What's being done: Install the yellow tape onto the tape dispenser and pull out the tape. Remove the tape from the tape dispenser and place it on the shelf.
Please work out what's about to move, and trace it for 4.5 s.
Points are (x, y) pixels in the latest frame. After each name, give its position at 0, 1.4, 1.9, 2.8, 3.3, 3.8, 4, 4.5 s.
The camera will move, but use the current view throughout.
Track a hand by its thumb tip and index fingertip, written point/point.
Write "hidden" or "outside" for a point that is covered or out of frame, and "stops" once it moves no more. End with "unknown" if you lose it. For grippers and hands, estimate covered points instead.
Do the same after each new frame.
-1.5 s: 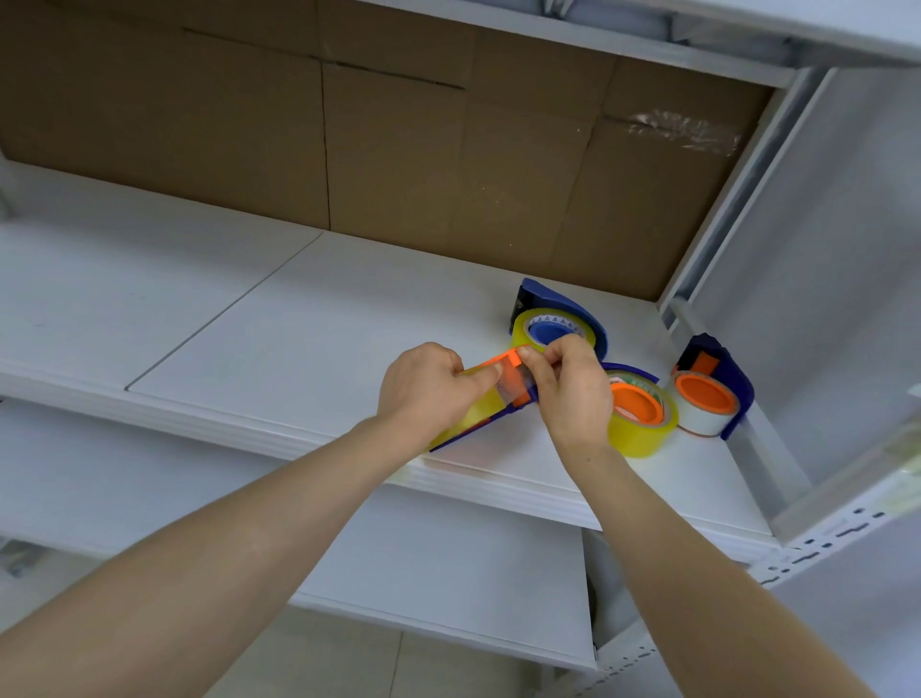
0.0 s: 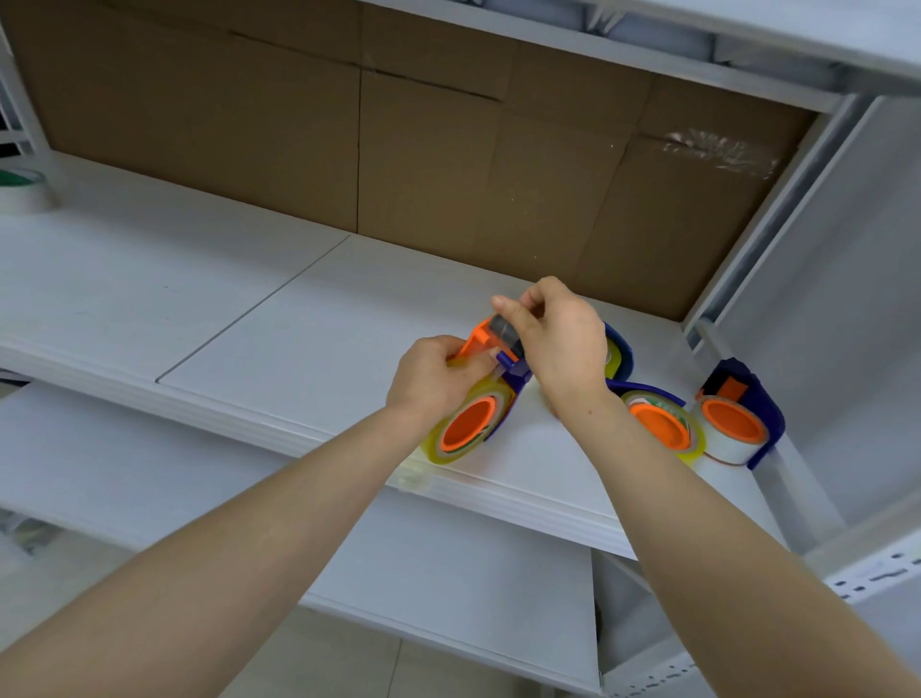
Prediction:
orange and blue tape dispenser loaded with yellow tape: (478, 396) (497, 383) (497, 383) (491, 389) (500, 339) (660, 291) (665, 317) (649, 350)
left hand: (501, 346)/(490, 363) (495, 403)/(475, 370) (493, 400)/(473, 362) (493, 398)/(471, 362) (507, 329)/(488, 342) (641, 238)/(585, 260) (623, 283)/(600, 292) (612, 308)/(596, 315)
right hand: (500, 290)/(522, 312) (548, 281)/(569, 297) (530, 321)/(542, 344) (529, 310)/(520, 338) (529, 362)/(542, 354) (684, 297)/(687, 321) (692, 323)/(690, 333) (684, 331)/(705, 324)

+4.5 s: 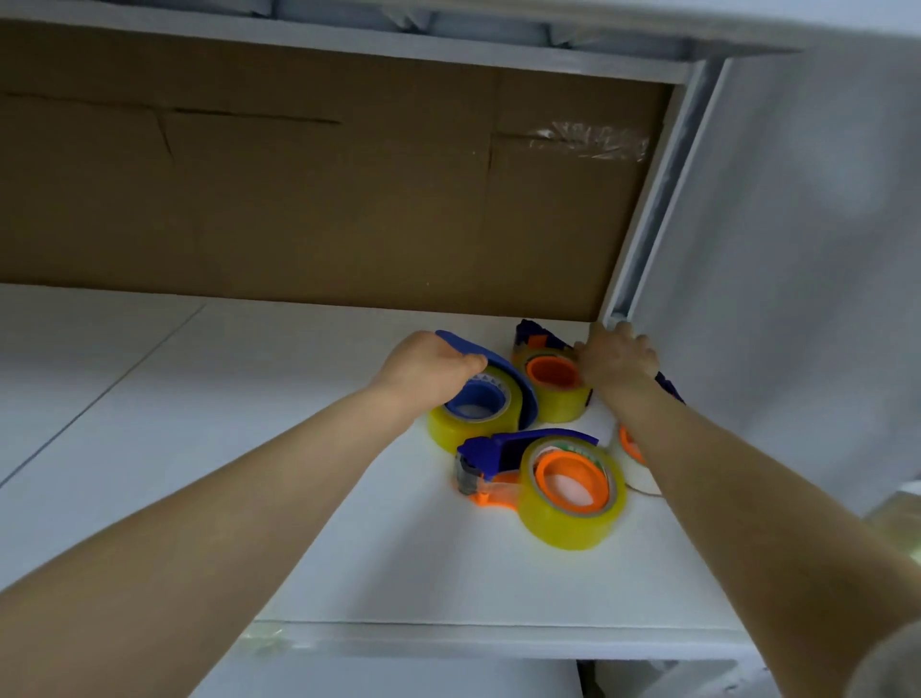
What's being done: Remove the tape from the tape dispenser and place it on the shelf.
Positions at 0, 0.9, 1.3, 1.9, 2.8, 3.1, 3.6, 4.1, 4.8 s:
orange and blue tape dispenser: (640, 426) (512, 342) (386, 441) (394, 409) (375, 533) (378, 523) (367, 528) stops
thin whitish tape roll: (635, 463) (484, 391) (339, 479) (366, 479) (395, 536) (409, 490) (256, 459) outside outside
left hand: (485, 355)/(465, 369) (497, 381)/(482, 387) (326, 509)/(330, 445) (402, 539)/(369, 463) (358, 515)/(368, 431) (331, 516)/(360, 430) (217, 443)/(199, 397) outside outside
right hand: (585, 347)/(607, 333) (510, 357)/(560, 283) (425, 475)/(446, 440) (341, 479)/(370, 483) (396, 561)/(375, 517) (405, 516)/(390, 478) (318, 397)/(293, 379) outside outside

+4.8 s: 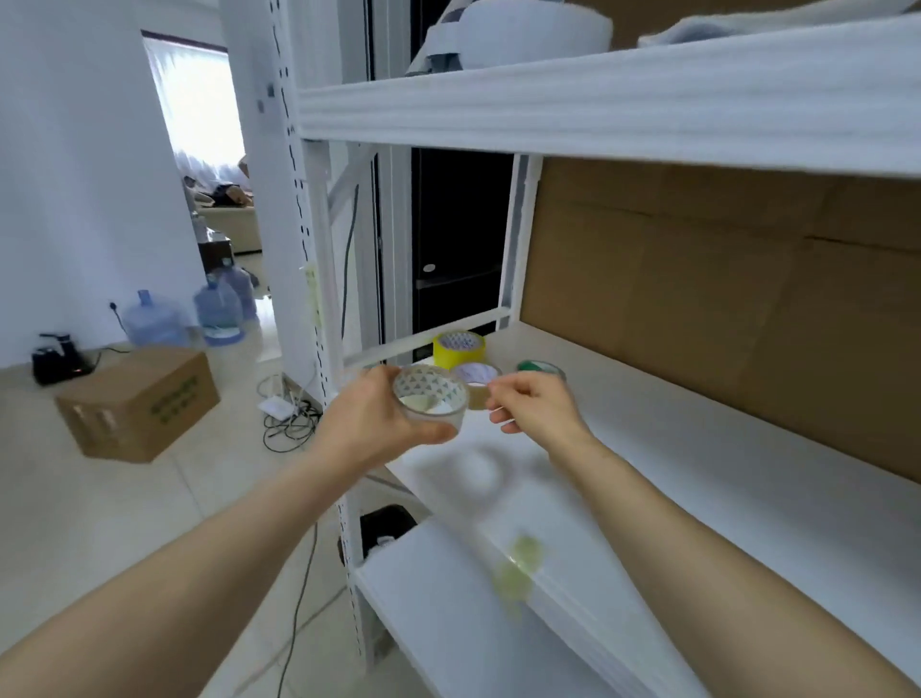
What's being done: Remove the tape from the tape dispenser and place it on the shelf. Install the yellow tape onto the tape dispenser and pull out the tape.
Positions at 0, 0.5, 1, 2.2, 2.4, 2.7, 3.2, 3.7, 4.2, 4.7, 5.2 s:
thin whitish tape roll: (429, 399) (405, 318) (452, 314) hidden hidden hidden hidden hidden hidden hidden hidden
yellow tape roll: (459, 350) (450, 350) (511, 293) outside hidden hidden hidden hidden hidden hidden hidden
left hand: (459, 432)/(419, 382) (419, 331)/(390, 310) (459, 327)/(440, 309) outside unknown
right hand: (498, 390)/(486, 396) (450, 354)/(452, 346) (504, 295)/(502, 299) outside unknown

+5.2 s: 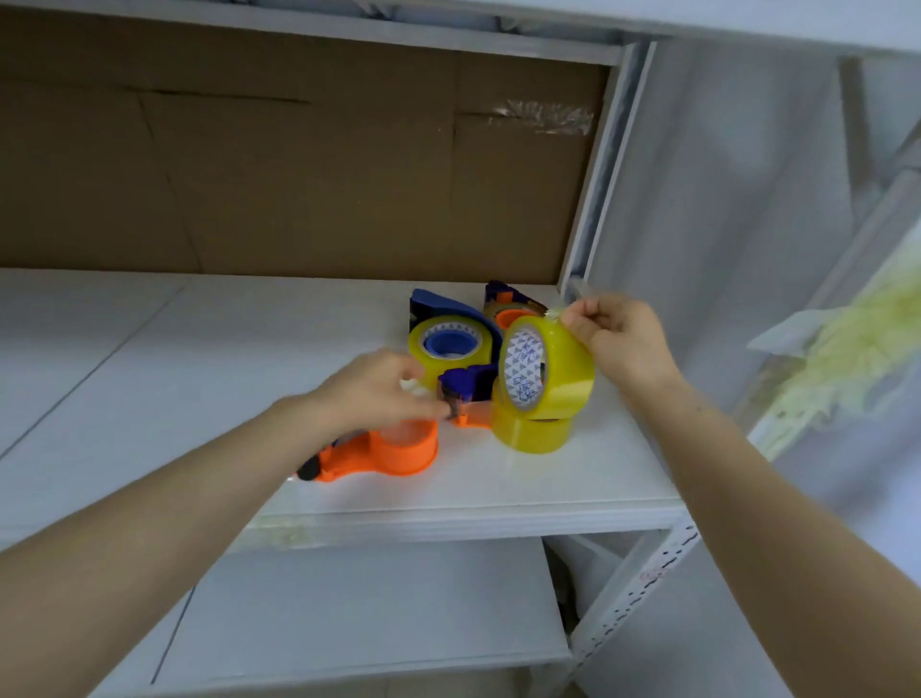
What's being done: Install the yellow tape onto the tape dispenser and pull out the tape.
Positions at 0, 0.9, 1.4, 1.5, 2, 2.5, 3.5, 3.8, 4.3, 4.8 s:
orange and blue tape dispenser: (381, 446) (382, 447) (369, 429) (363, 431) (353, 360) (396, 358) (398, 391) (410, 359) (418, 337) (410, 337)
yellow tape roll: (544, 368) (408, 422) (397, 441) (393, 445) (376, 394) (375, 387) (381, 388) (401, 374) (411, 366) (403, 368)
left hand: (458, 412)/(430, 386) (420, 464)/(388, 359) (353, 495)/(326, 357) (331, 491)/(315, 367) (239, 383)/(255, 367) (383, 379)/(392, 358) (386, 331)/(408, 357) (417, 365)/(423, 345) (428, 361)/(426, 345) (410, 349)/(415, 347)
right hand: (562, 313)/(563, 318) (461, 412)/(449, 411) (399, 484)/(389, 364) (419, 496)/(360, 365) (351, 437)/(365, 327) (389, 331)/(378, 360) (391, 355)/(394, 346) (425, 309)/(422, 315) (456, 290)/(449, 299) (451, 293)/(440, 306)

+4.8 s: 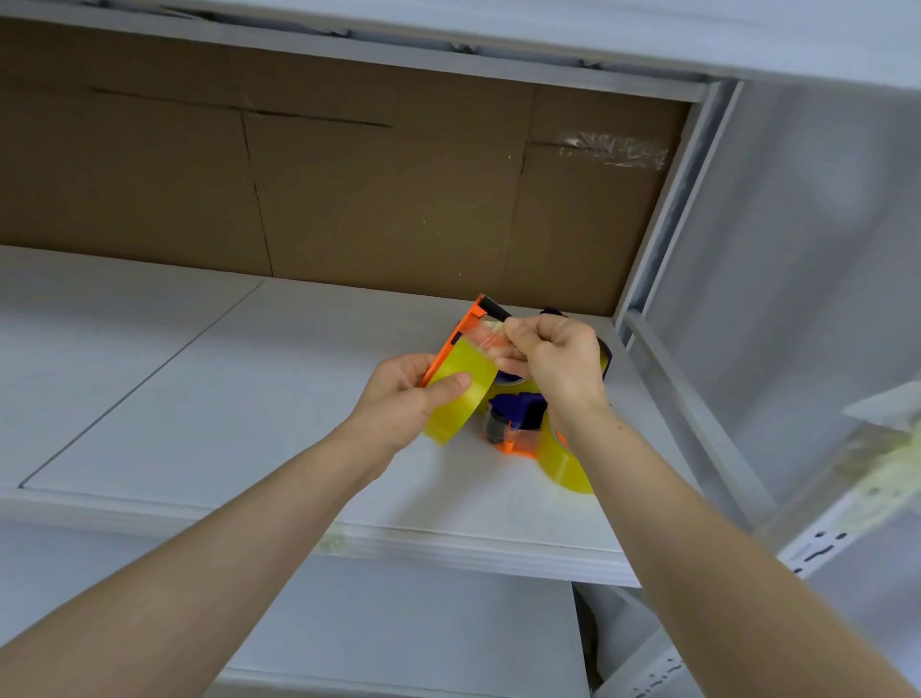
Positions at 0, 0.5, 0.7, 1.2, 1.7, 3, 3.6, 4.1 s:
orange and blue tape dispenser: (468, 360) (448, 338) (442, 354) (459, 353) (459, 372) (504, 341) (512, 375) (495, 384)
yellow tape roll: (459, 390) (468, 383) (487, 389) (528, 380) (502, 353) (508, 418) (499, 434) (486, 436)
left hand: (469, 373)/(474, 371) (470, 414)/(470, 371) (439, 366)/(444, 348) (442, 352)/(434, 340) (447, 345)/(468, 339) (494, 400)/(499, 432) (522, 475)/(520, 409) (496, 481)/(510, 455)
right hand: (513, 320)/(500, 332) (437, 384)/(464, 370) (464, 388)/(499, 363) (534, 370)/(573, 329) (548, 352)/(519, 348) (490, 366)/(522, 343) (525, 375)/(524, 376) (516, 392)/(512, 391)

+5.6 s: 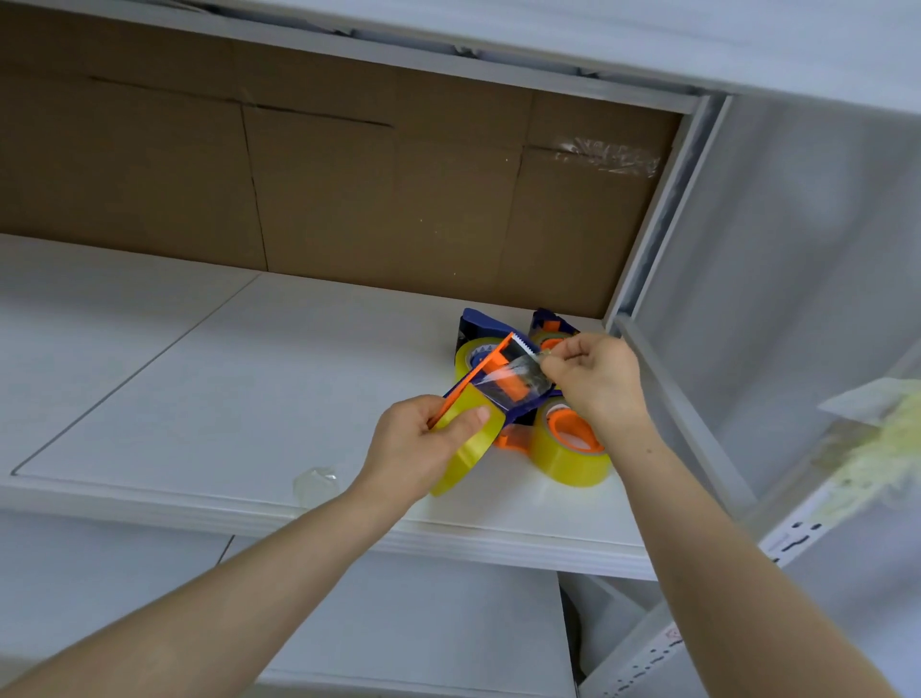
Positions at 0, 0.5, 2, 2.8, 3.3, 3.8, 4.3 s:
orange and blue tape dispenser: (489, 396) (471, 434) (440, 454) (432, 448) (432, 449) (431, 450) (431, 465)
yellow tape roll: (463, 436) (436, 469) (398, 481) (400, 480) (399, 483) (401, 486) (401, 497)
left hand: (485, 404)/(475, 429) (462, 409)/(449, 442) (459, 432)/(458, 434) (449, 426)/(451, 390) (457, 427)/(458, 410) (459, 419)/(467, 404) (467, 433)/(483, 426)
right hand: (546, 350)/(545, 356) (514, 372)/(518, 384) (491, 376)/(495, 379) (485, 372)/(491, 359) (487, 377)/(490, 364) (482, 371)/(488, 359) (493, 394)/(494, 372)

